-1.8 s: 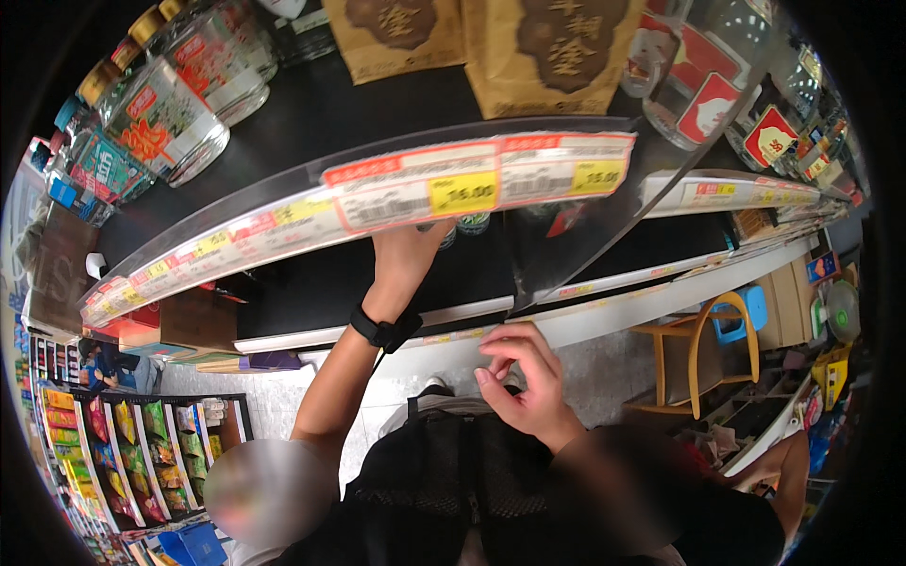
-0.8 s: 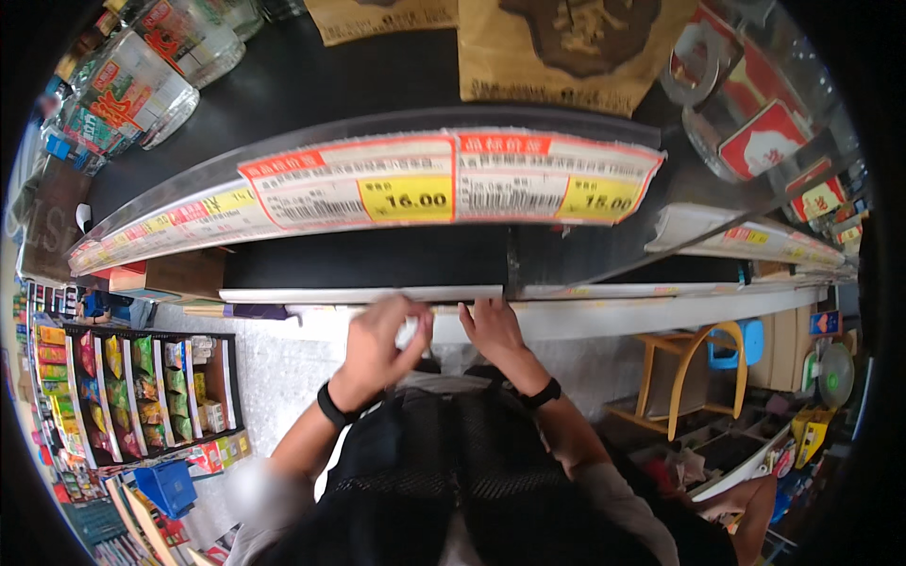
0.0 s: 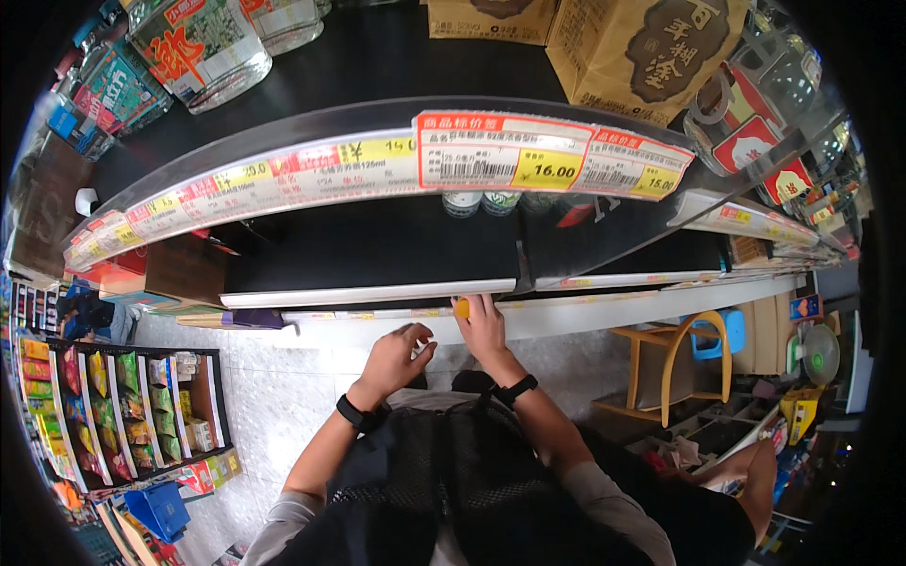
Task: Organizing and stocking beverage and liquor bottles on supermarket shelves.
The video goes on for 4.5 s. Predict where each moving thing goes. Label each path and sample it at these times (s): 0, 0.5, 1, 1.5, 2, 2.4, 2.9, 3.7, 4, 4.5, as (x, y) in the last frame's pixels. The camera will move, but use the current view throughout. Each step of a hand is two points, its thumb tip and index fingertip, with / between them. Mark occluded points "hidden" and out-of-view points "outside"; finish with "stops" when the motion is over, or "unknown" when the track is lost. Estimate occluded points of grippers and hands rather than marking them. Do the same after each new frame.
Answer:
clear liquor bottle with gold cap and yellow label: (462, 307) (481, 379) (497, 222) (510, 215) (514, 204) stops
clear bottle with white label and pink cap: hidden hidden hidden hidden (411, 145) (411, 145) (411, 145) (408, 162) (397, 341) (479, 300)
left hand: (434, 348)/(428, 338) (467, 375)/(471, 326) (511, 249)/(472, 215) (515, 231)/(478, 201) (385, 273)/(376, 276) (341, 357)/(344, 362) (345, 353)/(344, 356) (340, 370)/(340, 370) (367, 384)/(341, 350) (447, 331)/(432, 307)
right hand: (455, 307)/(465, 296) (471, 435)/(484, 427) (470, 379)/(496, 329) (501, 373)/(517, 340) (448, 342)/(452, 322) (407, 288)/(422, 276) (412, 291)/(417, 256) (400, 154)/(411, 121) (412, 416)/(434, 368) (478, 319)/(478, 301)

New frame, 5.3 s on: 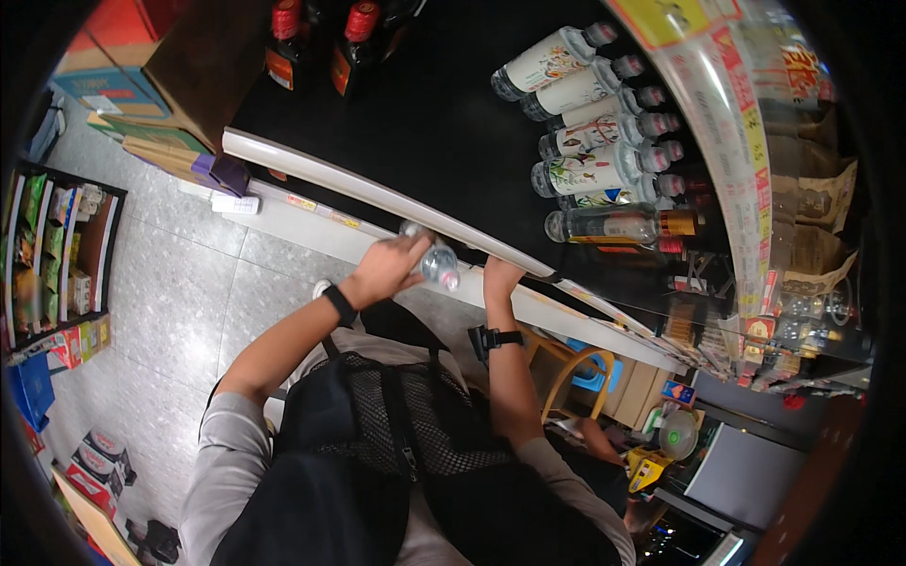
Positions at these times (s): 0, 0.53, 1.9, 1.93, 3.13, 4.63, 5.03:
clear bottle with pale green-white label: (430, 258) (511, 142) (494, 89) (486, 84) (377, 295) hidden hidden
clear bottle with blue-patterned white label: hidden hidden hidden hidden hidden (604, 258) (578, 214)
left hand: (426, 284)/(430, 244) (516, 168)/(491, 117) (503, 87)/(505, 46) (496, 89)/(494, 45) (369, 305)/(370, 272) (434, 298)/(417, 283) (523, 246)/(537, 207)
right hand: (498, 242)/(506, 231) (479, 235)/(489, 229) (476, 231)/(488, 222) (476, 231)/(487, 223) (472, 195)/(485, 185) (604, 265)/(640, 248) (584, 196)/(611, 183)

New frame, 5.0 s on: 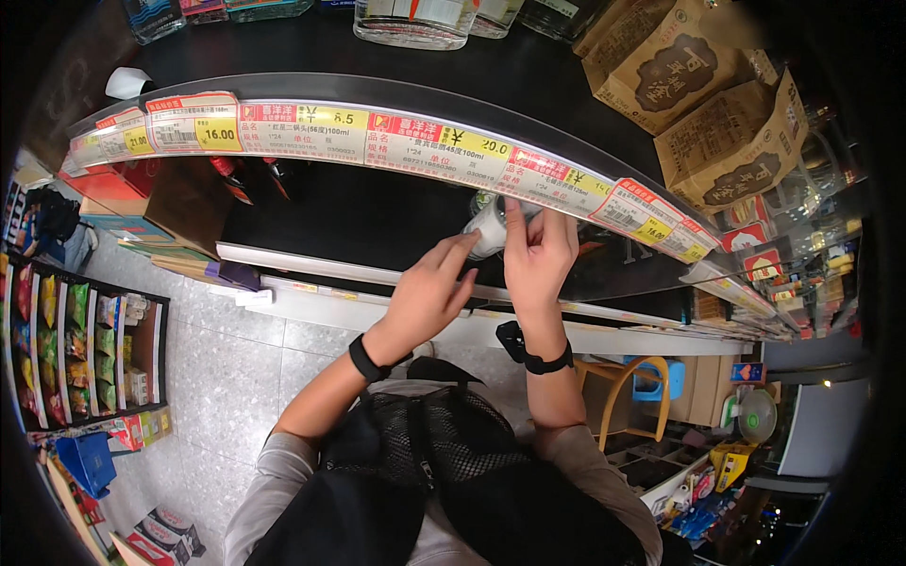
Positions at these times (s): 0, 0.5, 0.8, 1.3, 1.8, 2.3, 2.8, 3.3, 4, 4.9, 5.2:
clear bottle with pale green-white label: hidden hidden hidden hidden (424, 282) (424, 282) (424, 282) (424, 282) (429, 277) (289, 203) (277, 162)
small dark liquor bottle with red cap: (276, 177) (276, 177) (276, 177) (272, 170) (237, 237) (288, 294) (300, 269) stops
left hand: (474, 276)/(473, 237) (477, 280)/(483, 225) (422, 248)/(419, 211) (306, 166)/(274, 144) (251, 229)/(225, 213) (316, 286)/(300, 278) (319, 261)/(304, 253) (321, 259)/(299, 249) (310, 330)/(302, 320) (324, 234)/(280, 198) (305, 181)/(267, 166)
right hand: (510, 210)/(528, 187) (486, 266)/(509, 234) (483, 273)/(499, 246) (452, 283)/(459, 273) (455, 275)/(460, 273) (464, 272)/(470, 272) (467, 271)/(471, 273) (465, 276)/(470, 275) (436, 270)/(457, 264) (387, 372)/(410, 329) (421, 315)/(430, 293)

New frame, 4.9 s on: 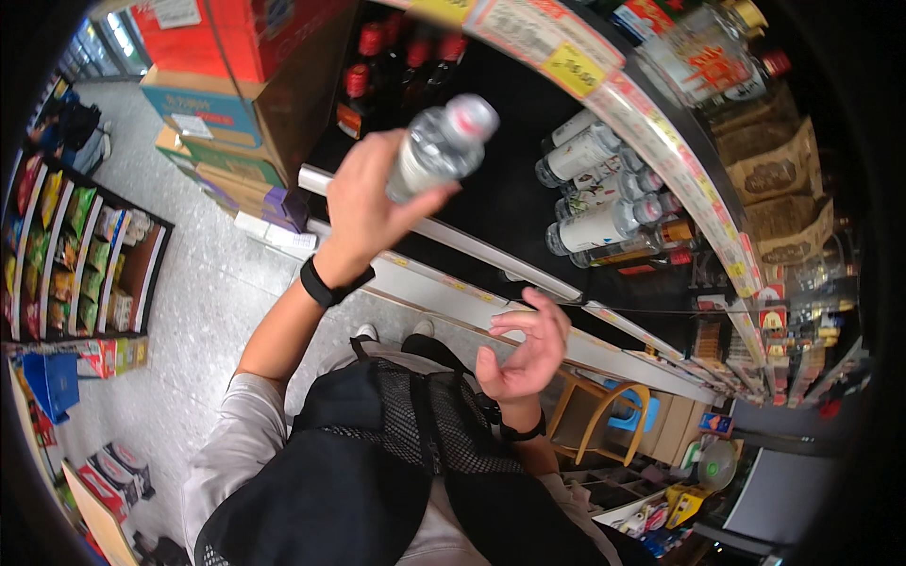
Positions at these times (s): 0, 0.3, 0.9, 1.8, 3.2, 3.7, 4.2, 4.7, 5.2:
clear bottle with pale green-white label: (436, 150) (409, 105) (404, 119) stops
clear bottle with colorful white label: (578, 156) (578, 156) (571, 163) (451, 316) hidden hidden hidden hidden hidden
dark liquor bottle with red cap and orange label: hidden hidden hidden hidden hidden hidden (441, 314) (420, 230) (323, 179)
left hand: (447, 192)/(414, 141) (423, 135)/(386, 106) (397, 164)/(361, 128) (420, 326)/(416, 279) (491, 264)/(488, 257) (454, 255)/(453, 251) (410, 329)/(428, 282) (364, 239)/(388, 186) (338, 197)/(305, 138)
right hand: (477, 342)/(523, 304) (516, 294)/(533, 276) (588, 128)/(602, 110) (451, 366)/(462, 374) (499, 351)/(509, 336) (502, 338)/(513, 322) (453, 343)/(458, 300) (408, 240)/(442, 194) (337, 190)/(352, 138)

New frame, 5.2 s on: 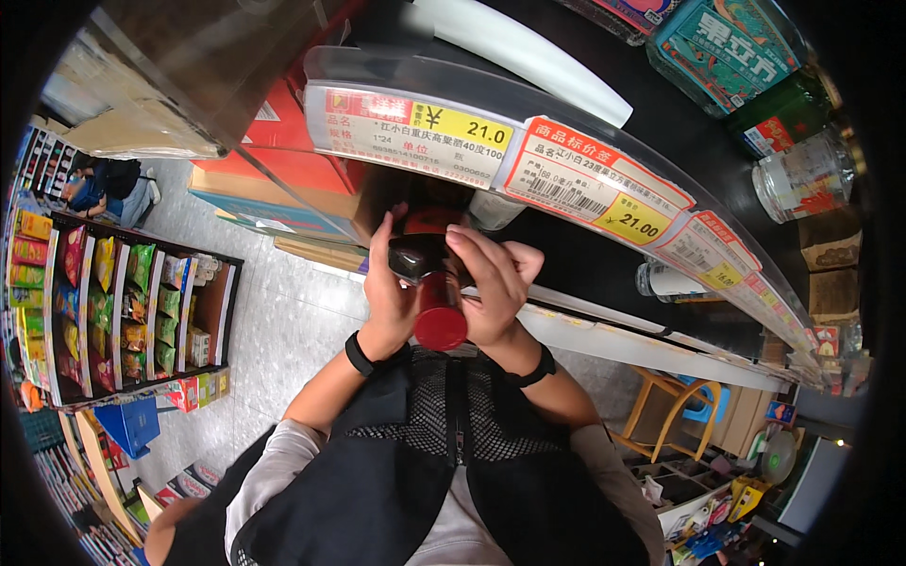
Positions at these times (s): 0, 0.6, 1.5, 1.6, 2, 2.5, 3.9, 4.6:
dark liquor bottle with red cap and orange label: (429, 269) (423, 229) (428, 195) (422, 194) (432, 195) stops
left hand: (438, 268)/(394, 214) (453, 254)/(390, 214) (464, 223)/(375, 163) (458, 221)/(366, 164) (462, 236)/(376, 183) (441, 263)/(404, 242) (549, 302)/(547, 276) (525, 268)/(516, 258)
right hand: (442, 273)/(455, 231) (422, 247)/(454, 201) (492, 212)/(523, 182) (539, 200)/(563, 182) (630, 160)/(641, 148) (632, 158)/(644, 147) (574, 402)/(589, 376) (597, 390)/(607, 369)

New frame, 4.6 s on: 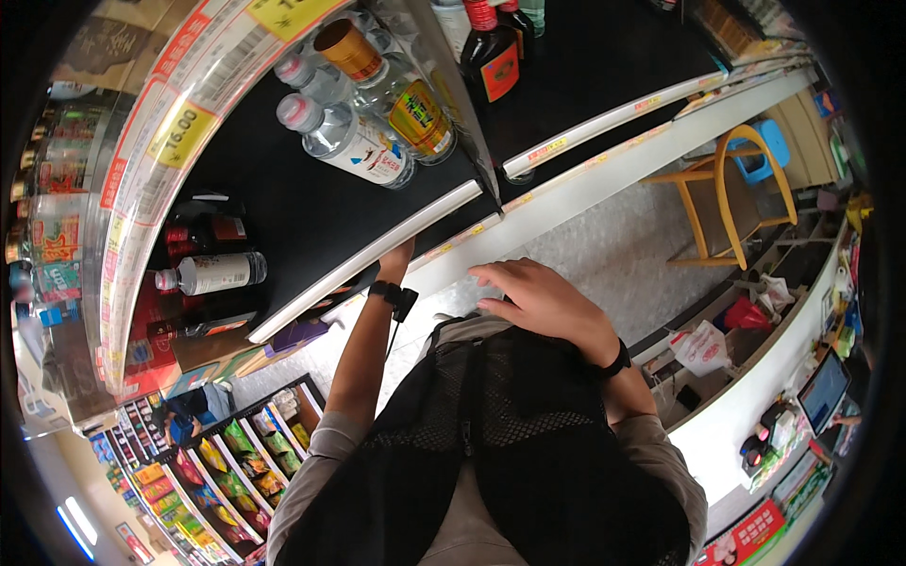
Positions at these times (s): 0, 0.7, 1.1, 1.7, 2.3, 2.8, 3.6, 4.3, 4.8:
clear bottle with blue-patterned white label: (354, 144) (354, 144) (354, 144) (354, 144) (354, 144) (354, 144) (349, 248) (423, 251) (447, 214)
clear bottle with white label and pink cap: hidden hidden hidden hidden (283, 325) (235, 295) stops
left hand: (416, 222)/(407, 220) (420, 236)/(406, 227) (424, 267)/(423, 273) (441, 297)/(437, 296) (324, 314)/(285, 296) (271, 282)/(243, 297) (355, 321)/(312, 320) (439, 259)/(416, 236) (454, 216)/(439, 205)
right hand: (487, 303)/(480, 274) (475, 291)/(469, 264) (459, 241)/(467, 226) (451, 236)/(450, 214) (380, 358)/(329, 302) (372, 245)/(348, 213) (379, 304)/(374, 295) (447, 331)/(419, 317) (503, 316)/(491, 293)

